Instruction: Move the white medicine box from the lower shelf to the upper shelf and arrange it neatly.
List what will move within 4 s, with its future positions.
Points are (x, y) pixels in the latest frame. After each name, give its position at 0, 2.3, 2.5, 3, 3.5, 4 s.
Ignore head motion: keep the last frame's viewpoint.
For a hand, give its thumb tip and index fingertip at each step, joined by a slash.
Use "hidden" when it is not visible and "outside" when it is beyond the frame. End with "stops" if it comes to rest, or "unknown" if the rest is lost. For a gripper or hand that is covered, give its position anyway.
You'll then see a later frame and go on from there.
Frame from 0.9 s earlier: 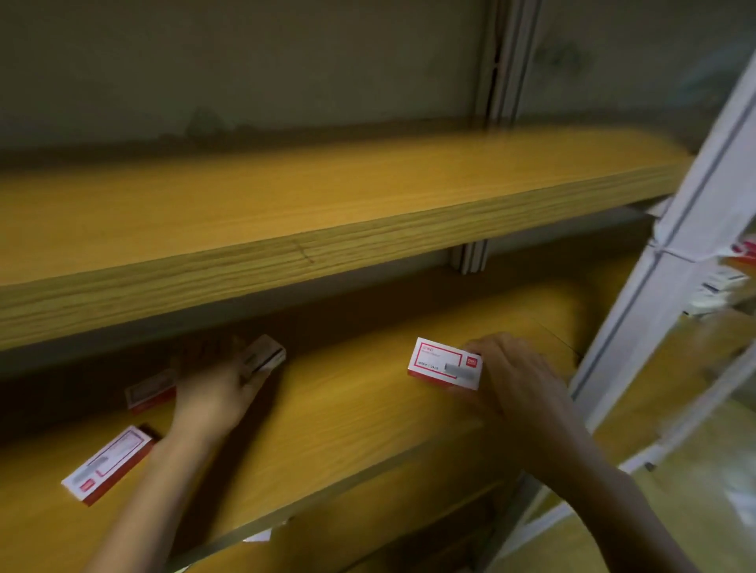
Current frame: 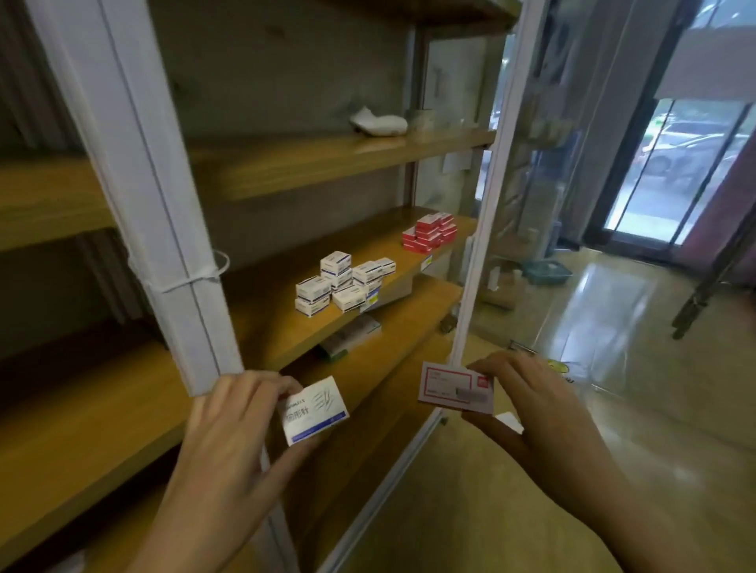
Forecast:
white and blue box: (314, 410) (383, 267) stops
red and white box: (456, 389) (442, 213) stops

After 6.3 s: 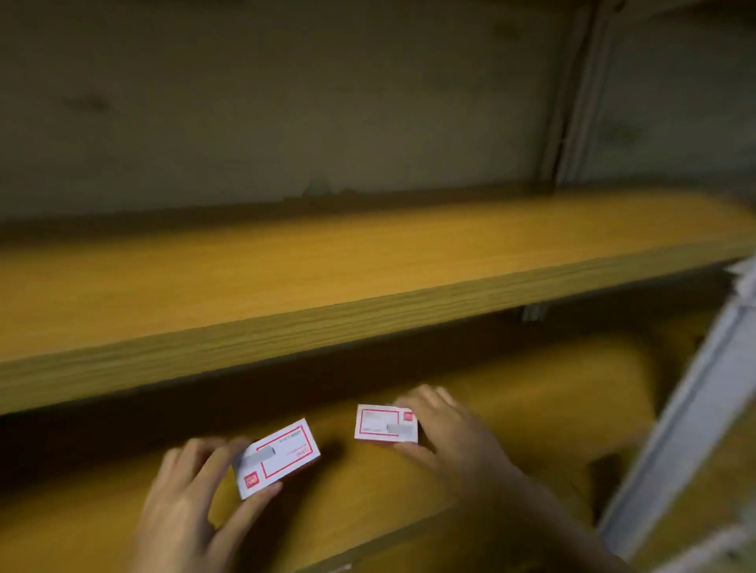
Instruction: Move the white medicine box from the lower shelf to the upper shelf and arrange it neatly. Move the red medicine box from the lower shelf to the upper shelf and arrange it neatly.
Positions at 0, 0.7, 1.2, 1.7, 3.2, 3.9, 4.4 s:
red and white box: (276, 458) outside outside outside outside stops
red and white box: (386, 423) outside outside outside outside outside hidden
left hand: (287, 470)/(252, 450) outside outside outside outside outside outside/(751, 313)
right hand: (388, 431)/(386, 388) outside outside outside outside outside outside

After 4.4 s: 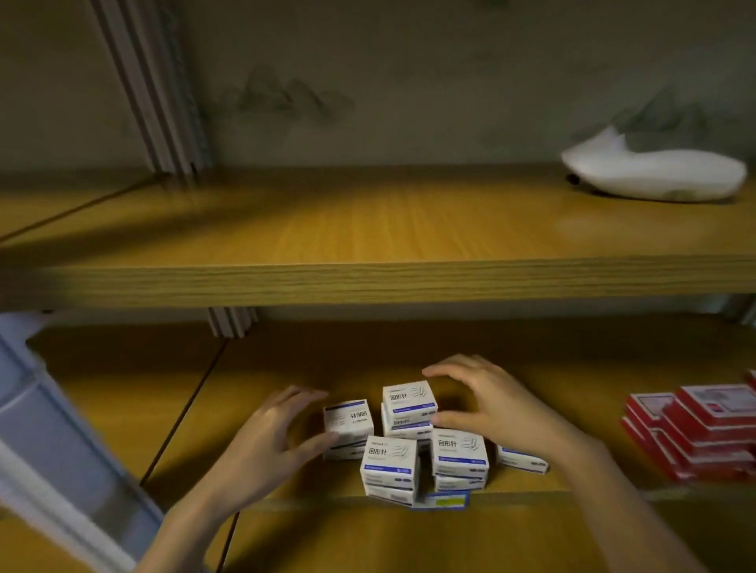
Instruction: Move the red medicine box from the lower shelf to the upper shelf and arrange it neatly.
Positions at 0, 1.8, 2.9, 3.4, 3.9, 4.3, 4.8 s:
white and blue box: (348, 421) hidden (399, 347) (401, 334) stops
white and blue box: (409, 402) (451, 354) (445, 350) (434, 333) stops
white and blue box: (346, 450) (346, 450) (346, 450) (346, 450) (346, 450) (348, 437) (350, 385)
white and blue box: (409, 428) (409, 428) (409, 428) (409, 428) (409, 428) (406, 419) (418, 383)
right hand: (425, 414)/(415, 362) (455, 360)/(460, 330) (452, 357)/(452, 328) (434, 340)/(435, 312) (421, 399)/(403, 379) (409, 427)/(393, 397) (425, 391)/(413, 363)

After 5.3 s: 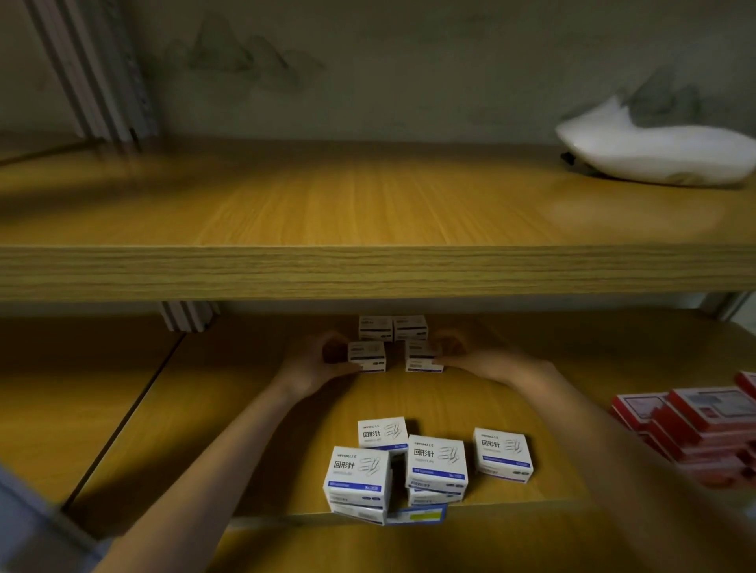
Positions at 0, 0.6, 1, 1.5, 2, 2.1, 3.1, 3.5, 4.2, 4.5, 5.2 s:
white and blue box: (503, 454) (503, 454) (503, 454) (501, 449) (441, 395) (432, 385) (414, 363) stops
white and blue box: (366, 356) (376, 347) stops
white and blue box: (423, 356) (411, 346) stops
white and blue box: (383, 434) (383, 434) (383, 434) (385, 432) (369, 390) (369, 383) (374, 364) stops
white and blue box: (358, 476) (358, 476) (358, 476) (358, 476) (358, 476) (358, 476) (358, 476) (358, 475) (370, 399) (374, 393) (373, 391)
white and blue box: (437, 462) (437, 462) (437, 462) (437, 462) (437, 462) (437, 462) (437, 462) (437, 461) (420, 399) (418, 392) (417, 390)
left hand: (358, 365)/(350, 342) (367, 358)/(360, 331) (354, 437)/(369, 405) (364, 446)/(381, 414) (348, 392)/(360, 368) (349, 384)/(361, 364) (330, 473)/(352, 415) (334, 499)/(349, 436) (359, 415)/(356, 380) (360, 406)/(358, 373) (343, 520)/(358, 442)
right hand: (433, 358)/(425, 336) (421, 348)/(415, 331) (491, 420)/(474, 390) (500, 471)/(481, 426) (442, 409)/(434, 374) (433, 398)/(424, 363) (447, 444)/(433, 399) (445, 501)/(431, 436) (424, 415)/(428, 377) (423, 408)/(429, 372) (448, 502)/(434, 437)

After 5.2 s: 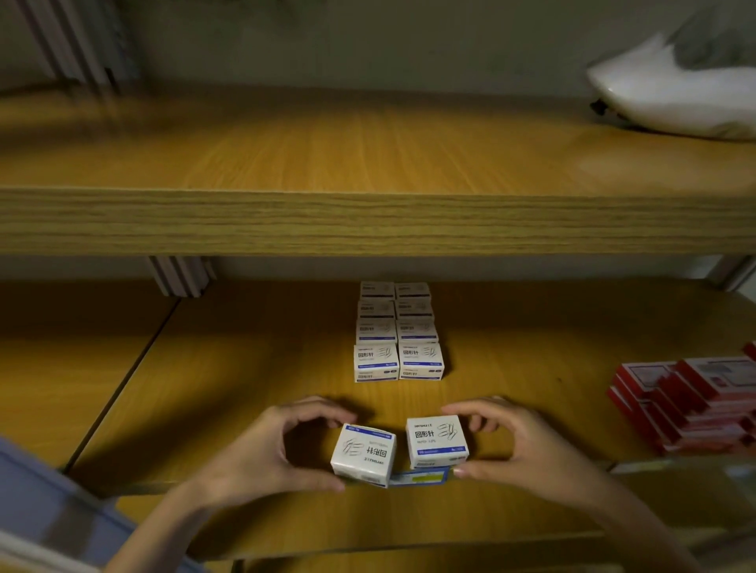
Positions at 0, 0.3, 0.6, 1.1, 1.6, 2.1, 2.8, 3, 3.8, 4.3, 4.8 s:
white and blue box: (364, 454) (358, 441) (346, 421) (350, 414) (351, 416) (373, 403) (373, 389) stops
white and blue box: (437, 441) (437, 439) (435, 429) (436, 430) (438, 425) (432, 397) (425, 387) stops
left hand: (347, 484)/(361, 409) (337, 463)/(345, 408) (325, 429)/(342, 376) (383, 439)/(342, 370) (359, 446)/(336, 400) (360, 417)/(364, 376) (339, 337)/(331, 315) (363, 318)/(377, 315) (542, 381)/(542, 371) outside/(715, 340) outside/(721, 351)
right hand: (451, 468)/(438, 405) (453, 460)/(445, 407) (448, 445)/(444, 400) (447, 443)/(444, 404) (449, 441)/(443, 398) (443, 417)/(446, 372) (466, 336)/(461, 317) (443, 323)/(427, 322) (617, 385)/(590, 356) outside outside

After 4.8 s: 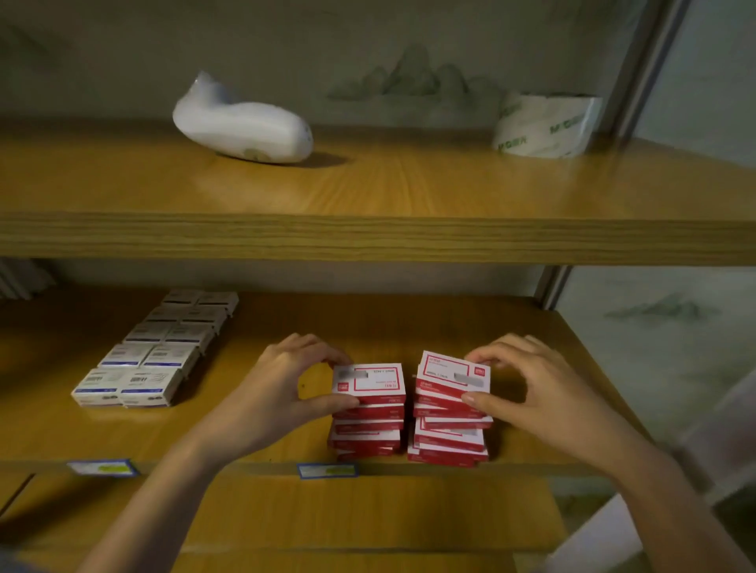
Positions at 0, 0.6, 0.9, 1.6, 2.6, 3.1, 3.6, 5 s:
red and white box: hidden (454, 395) (454, 395) (454, 395) (455, 389) (422, 326) (395, 334) (367, 318)
red and white box: (370, 380) (364, 307) (362, 322) (353, 310) (344, 306) stops
red and white box: (454, 375) (433, 309) (430, 323) (394, 308) (385, 307) stops
red and white box: hidden (369, 403) (369, 403) (369, 403) (370, 393) (326, 327) (341, 331) (327, 317)
left hand: (360, 399)/(361, 356) (351, 318)/(349, 296) (350, 329)/(349, 312) (345, 317)/(342, 299) (345, 408)/(344, 370) (307, 337)/(310, 318) (324, 334)/(321, 316) (344, 421)/(352, 370)
right hand: (462, 397)/(457, 356) (443, 316)/(444, 293) (439, 328)/(441, 306) (404, 315)/(403, 294) (464, 413)/(462, 376) (423, 333)/(430, 309) (399, 339)/(407, 319) (466, 418)/(457, 379)

